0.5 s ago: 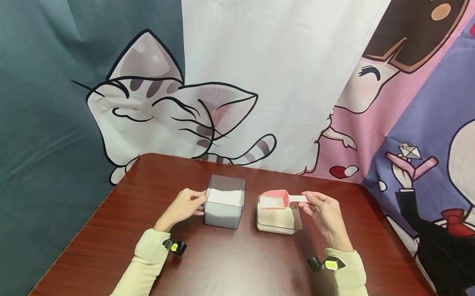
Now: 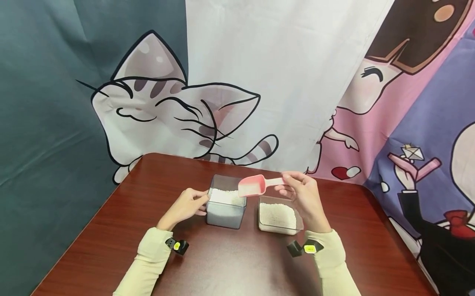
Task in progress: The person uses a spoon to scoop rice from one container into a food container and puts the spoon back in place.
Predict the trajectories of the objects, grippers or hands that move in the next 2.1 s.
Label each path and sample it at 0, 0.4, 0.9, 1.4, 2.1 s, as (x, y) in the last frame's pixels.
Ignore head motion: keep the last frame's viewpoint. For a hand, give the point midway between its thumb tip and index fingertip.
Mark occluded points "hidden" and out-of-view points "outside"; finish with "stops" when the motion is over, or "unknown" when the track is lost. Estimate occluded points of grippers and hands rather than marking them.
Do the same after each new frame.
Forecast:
pink plastic scoop: (256, 185) (241, 186) (235, 191) (227, 195) (226, 197)
right hand: (282, 176) (257, 172) (240, 178) (231, 188) (228, 187)

